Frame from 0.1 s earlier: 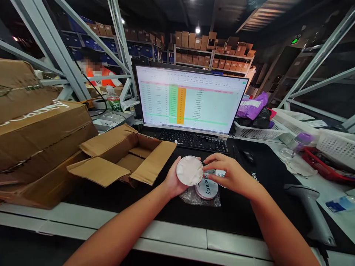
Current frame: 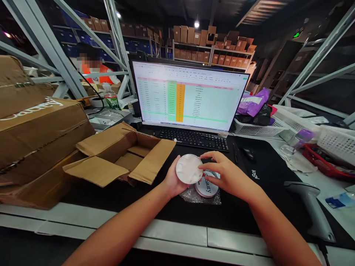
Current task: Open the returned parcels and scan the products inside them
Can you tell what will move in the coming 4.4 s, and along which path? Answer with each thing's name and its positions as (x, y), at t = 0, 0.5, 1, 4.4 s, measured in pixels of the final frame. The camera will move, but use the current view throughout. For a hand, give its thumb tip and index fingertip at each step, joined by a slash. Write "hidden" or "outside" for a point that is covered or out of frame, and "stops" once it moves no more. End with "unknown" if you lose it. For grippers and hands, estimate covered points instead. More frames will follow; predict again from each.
round white cosmetic jar: (189, 169) (193, 174) (191, 170) (200, 179)
round white jar lid: (213, 174) (212, 175) (221, 173) hidden
grey barcode scanner: (308, 203) (308, 203) (308, 203) (223, 192)
left hand: (181, 155)/(199, 157) (184, 158)/(201, 164) (179, 157)/(195, 160) (203, 191)/(205, 168)
right hand: (206, 176)/(198, 170) (201, 180)/(201, 179) (227, 187)/(219, 164) (223, 214)/(223, 214)

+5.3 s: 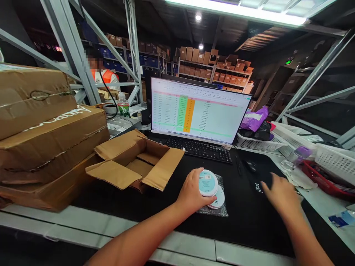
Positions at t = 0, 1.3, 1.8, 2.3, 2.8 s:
round white cosmetic jar: (207, 183) (237, 238) (240, 249) (235, 250) (202, 176)
black computer mouse: (250, 166) (252, 165) (244, 160) (251, 164) (251, 164)
left hand: (213, 198)/(203, 170) (234, 246)/(243, 232) (240, 260)/(247, 246) outside/(244, 238) (210, 185)/(197, 167)
right hand: (262, 181)/(272, 176) (249, 166)/(250, 160) (238, 162)/(239, 156) (219, 159)/(221, 156) (215, 213)/(210, 191)

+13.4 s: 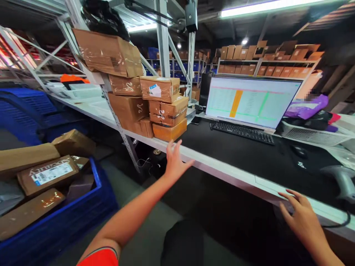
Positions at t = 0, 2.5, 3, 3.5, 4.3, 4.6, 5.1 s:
grey barcode scanner: (341, 181) (281, 149) (320, 166) outside stops
small taped cardboard parcel: (160, 89) (235, 131) (221, 137) (230, 141) (225, 148) (224, 149) (223, 151)
black computer mouse: (299, 151) (299, 151) (299, 151) (299, 151) (295, 149) (295, 148) (293, 142)
left hand: (192, 161)/(183, 143) (219, 125)/(234, 126) (210, 137)/(211, 122) (217, 139)/(217, 129) (212, 147)/(215, 147) unknown
right hand: (280, 203)/(278, 194) (275, 149)/(270, 147) unknown

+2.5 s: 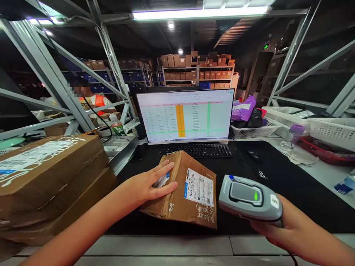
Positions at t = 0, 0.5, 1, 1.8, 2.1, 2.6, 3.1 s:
grey barcode scanner: (252, 202) (291, 194) (317, 189) stops
small taped cardboard parcel: (182, 190) (166, 199) (185, 191) (184, 193) (184, 194) (183, 196) (186, 194)
left hand: (154, 184)/(176, 186) (146, 207)/(142, 177) (160, 206)/(164, 171) (161, 213)/(171, 195) unknown

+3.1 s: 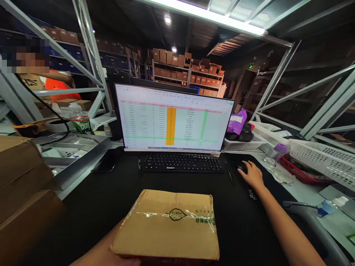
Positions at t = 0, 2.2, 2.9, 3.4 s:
grey barcode scanner: (308, 218) (268, 221) (300, 204) (307, 210)
small taped cardboard parcel: (171, 225) outside (177, 260) (173, 239)
left hand: (133, 265)/(147, 215) outside (134, 259)/(136, 219) outside/(148, 208)
right hand: (239, 168)/(242, 162) (276, 252)/(260, 233) (298, 208)/(303, 210) (256, 182)/(260, 172)

